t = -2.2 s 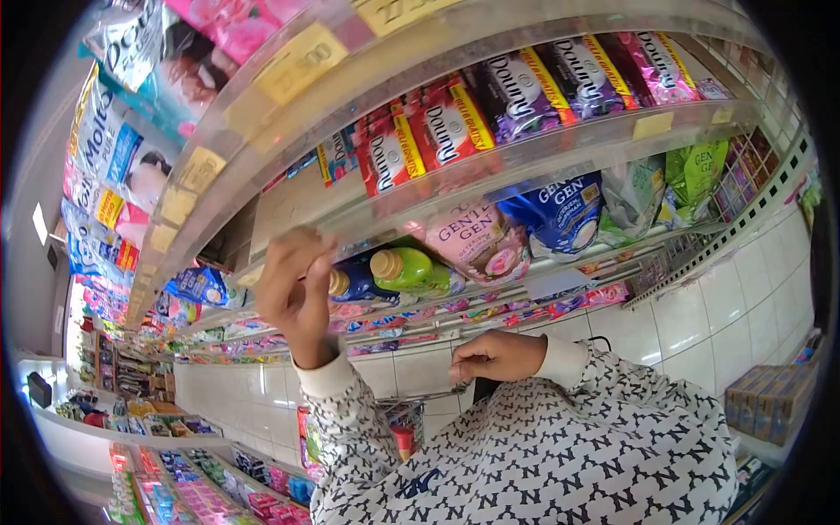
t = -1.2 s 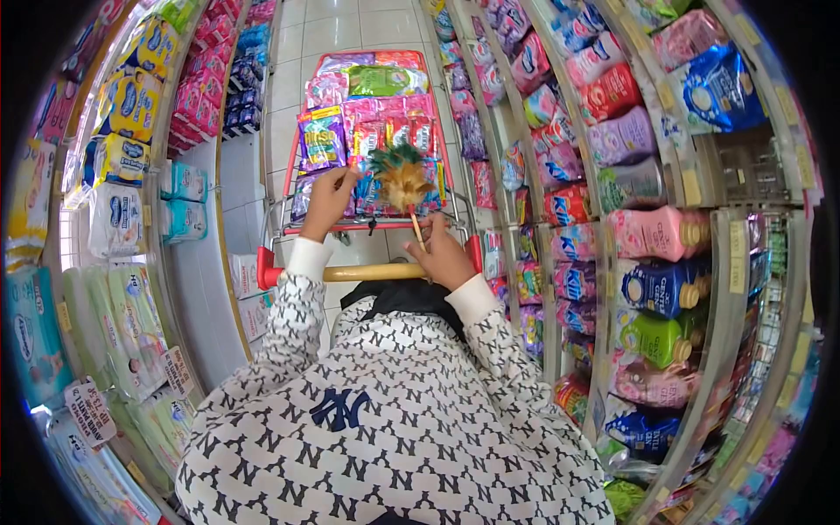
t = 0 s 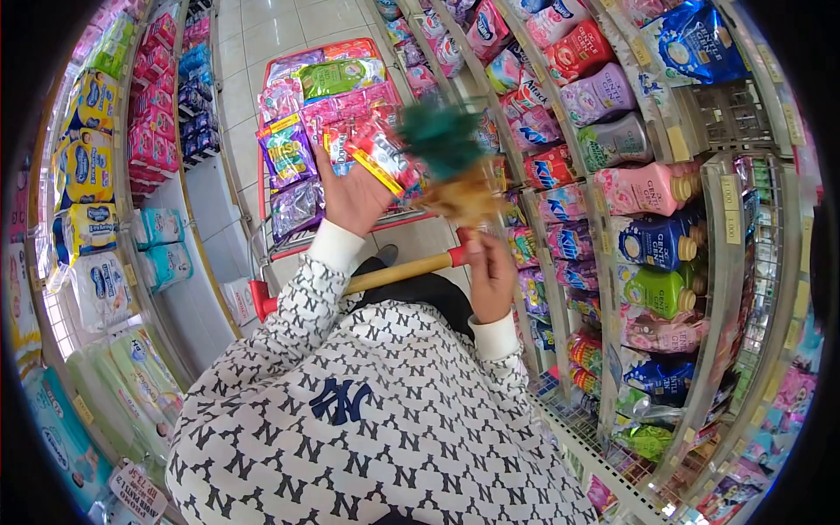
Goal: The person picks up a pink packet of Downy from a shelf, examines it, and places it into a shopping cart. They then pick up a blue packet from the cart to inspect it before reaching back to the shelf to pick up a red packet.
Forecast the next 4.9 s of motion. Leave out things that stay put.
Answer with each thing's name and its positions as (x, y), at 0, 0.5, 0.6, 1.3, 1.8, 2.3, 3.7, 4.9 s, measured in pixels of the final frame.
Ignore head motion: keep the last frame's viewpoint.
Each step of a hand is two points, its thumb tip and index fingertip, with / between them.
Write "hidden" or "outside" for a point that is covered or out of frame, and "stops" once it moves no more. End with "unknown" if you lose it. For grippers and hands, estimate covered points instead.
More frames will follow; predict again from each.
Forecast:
green and brown feather duster: (453, 168) (430, 183) (476, 156) (400, 218) (491, 178) (515, 176) (389, 236) (425, 184)
red Downy sachet pack: (383, 159) (401, 207) (416, 200) (431, 195) (420, 207) (430, 216) (403, 190) (317, 196)
left hand: (318, 143)/(383, 127) (327, 173)/(416, 159) (338, 174)/(426, 163) (391, 186)/(434, 181) (360, 179)/(429, 177) (408, 198)/(434, 194) (351, 205)/(382, 185) (280, 192)/(307, 166)
right hand: (475, 246)/(475, 233) (477, 239)/(475, 229) (498, 223)/(494, 215) (454, 271)/(453, 271) (509, 240)/(509, 238) (479, 241)/(471, 245) (458, 262)/(453, 251) (441, 246)/(440, 232)

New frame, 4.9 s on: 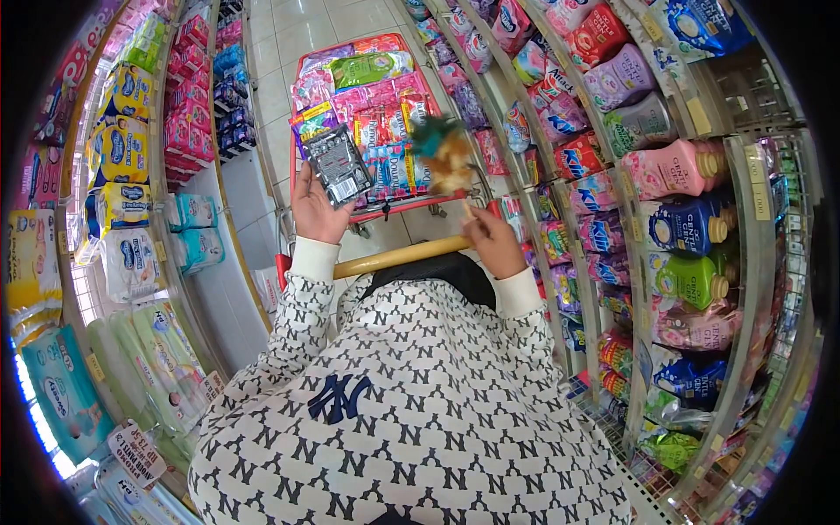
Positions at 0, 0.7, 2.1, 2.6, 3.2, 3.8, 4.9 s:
green and brown feather duster: (445, 155) (445, 182) stops
red Downy sachet pack: (339, 165) (544, 236) (732, 391) (745, 403) (789, 358) (783, 354) (784, 343)
left hand: (304, 163)/(331, 140) (547, 220)/(547, 179) (742, 374)/(764, 345) (732, 396)/(762, 362) (789, 348)/(804, 320) (778, 338)/(789, 335) (776, 331)/(786, 327)
right hand: (464, 222)/(464, 210) (551, 247)/(543, 225) (712, 395)/(723, 379) (727, 413)/(732, 404) (712, 395)/(719, 380) (705, 393)/(709, 381) (699, 385)/(699, 374)

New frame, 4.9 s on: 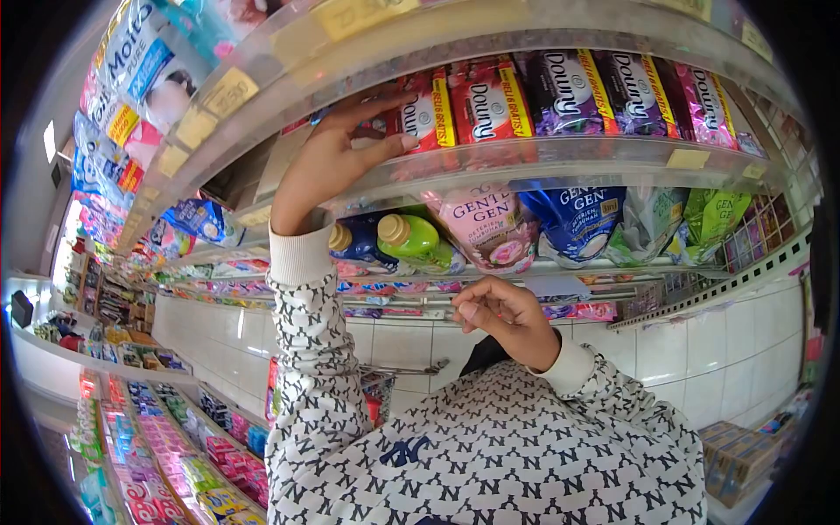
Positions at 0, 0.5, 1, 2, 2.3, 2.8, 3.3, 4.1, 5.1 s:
green and brown feather duster: hidden hidden (308, 430) (345, 354) (322, 345) (315, 404) (311, 372) (291, 413) (318, 399)
red Downy sachet pack: hidden hidden hidden (322, 412) (296, 422) (325, 419) (314, 417) (331, 418) (313, 429)
left hand: (407, 144)/(415, 99) (356, 186)/(357, 142) (352, 394)/(358, 384) (324, 409)/(321, 416) (298, 423)/(300, 421) (304, 444)/(314, 408) (295, 442)/(305, 408) (312, 426)/(321, 404) (297, 444)/(301, 419)
right hand: (467, 311)/(459, 306) (446, 313)/(441, 316) (347, 366)/(344, 363) (402, 365)/(406, 364) (381, 363)/(385, 364) (350, 390)/(356, 383) (356, 378)/(359, 374) (329, 423)/(333, 420) (350, 401)/(355, 396)

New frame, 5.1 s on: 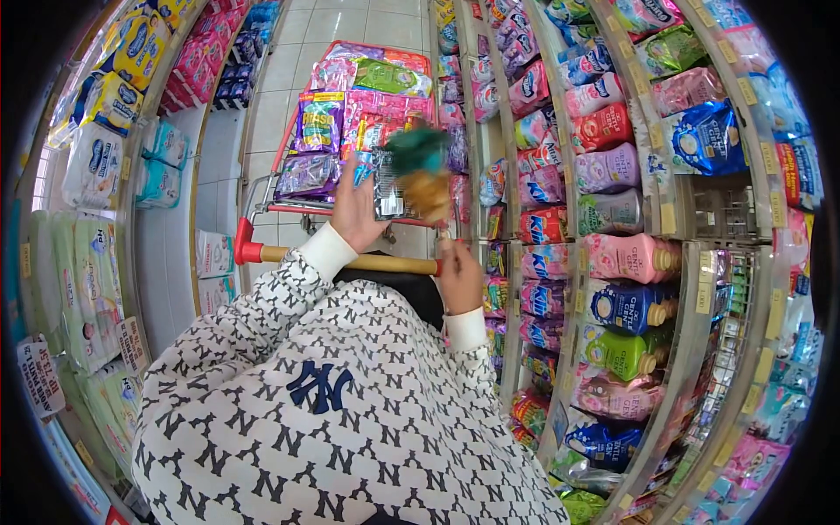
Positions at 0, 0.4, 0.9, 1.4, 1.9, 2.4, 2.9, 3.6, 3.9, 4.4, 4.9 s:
green and brown feather duster: (423, 173) (394, 173) (447, 168) (423, 174) (419, 186) (419, 186) hidden hidden hidden hidden hidden
red Downy sachet pack: (390, 185) (381, 204) (378, 184) (345, 186) (428, 225) (511, 285) (641, 376) (697, 392) (695, 409) (698, 407) (704, 408)
left hand: (351, 152)/(400, 156) (374, 176)/(407, 172) (363, 172)/(393, 162) (305, 167)/(353, 164) (421, 187)/(443, 204) (527, 270)/(511, 285) (639, 395)/(661, 385) (691, 430)/(703, 427) (687, 450)/(693, 442) (676, 452)/(689, 446) (690, 454)/(691, 444)
right hand: (447, 245)/(445, 242) (425, 254)/(416, 247) (462, 244)/(460, 242) (429, 252)/(431, 240) (469, 262)/(487, 244) (527, 308)/(532, 297) (633, 428)/(647, 414) (592, 443)/(594, 430) (596, 443)/(598, 430) (595, 438)/(595, 425) (593, 436)/(593, 424)

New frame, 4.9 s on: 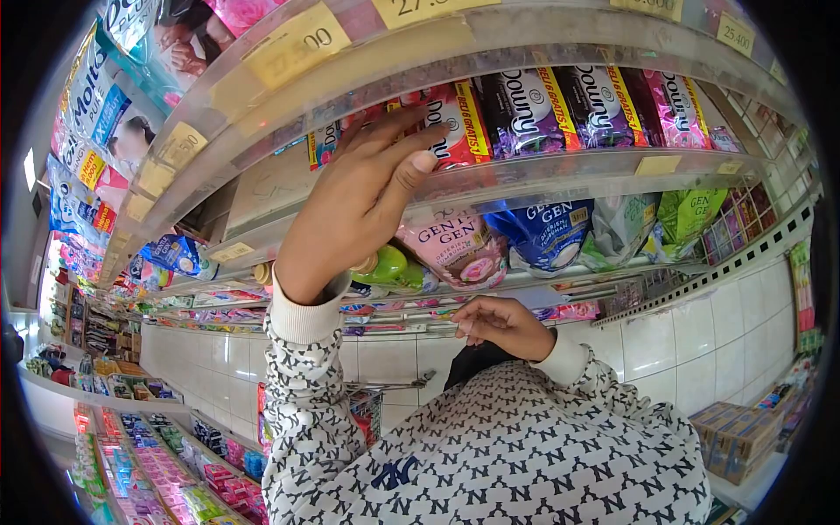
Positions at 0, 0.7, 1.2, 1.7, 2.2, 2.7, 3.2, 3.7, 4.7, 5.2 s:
green and brown feather duster: hidden hidden hidden (298, 425) (322, 407) (313, 397) (299, 388) (302, 411) (317, 450) (316, 470)
red Downy sachet pack: hidden hidden hidden hidden (318, 432) (287, 442) (307, 435) (314, 440) (321, 439) (302, 448)
left hand: (427, 161)/(437, 132) (387, 202)/(406, 170) (297, 391)/(305, 385) (294, 453)/(298, 450) (322, 423)/(315, 431) (281, 449)/(281, 434) (286, 460)/(297, 429) (299, 451)/(304, 431) (313, 452)/(312, 435) (292, 460)/(294, 436)
right hand: (467, 328)/(457, 323) (449, 335)/(446, 344) (363, 390)/(361, 360) (311, 442)/(309, 431) (350, 426)/(355, 423) (343, 419)/(347, 415) (333, 398)/(337, 393) (337, 418)/(340, 418) (347, 436)/(354, 432) (345, 451)/(351, 447)

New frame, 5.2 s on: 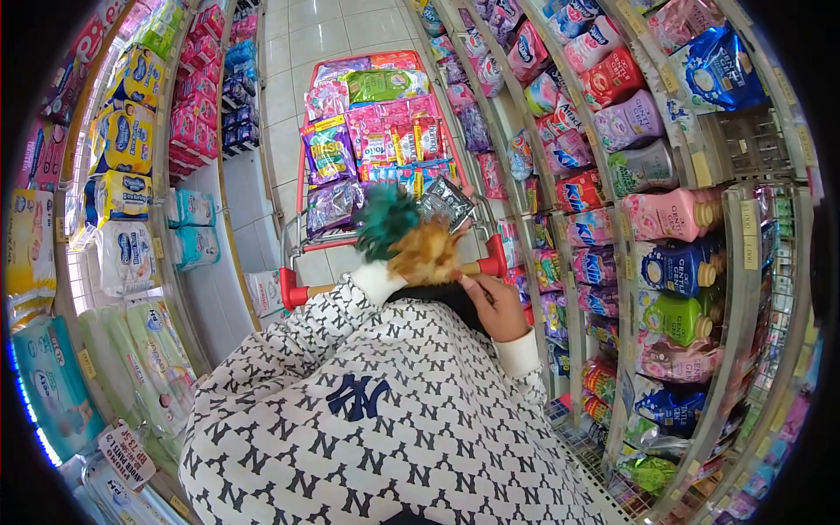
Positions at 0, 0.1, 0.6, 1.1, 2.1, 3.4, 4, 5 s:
green and brown feather duster: (409, 239) (438, 216) (419, 236) (477, 175) (461, 229) (546, 258) hidden hidden
red Downy sachet pack: (445, 206) (419, 235) (451, 216) (457, 257) (379, 221) (621, 273) (732, 384) (760, 363)
left hand: (403, 187)/(458, 185) (405, 186)/(458, 185) (430, 207)/(469, 210) (454, 237)/(462, 196) (368, 186)/(411, 179) (606, 297)/(624, 224) (728, 384)/(752, 360) (760, 354)/(773, 355)
right hand: (469, 281)/(466, 277) (488, 266)/(483, 263) (472, 283)/(473, 281) (473, 252)/(474, 257) (465, 262)/(460, 260) (600, 303)/(609, 293) (633, 379)/(633, 365) (610, 389)/(606, 378)

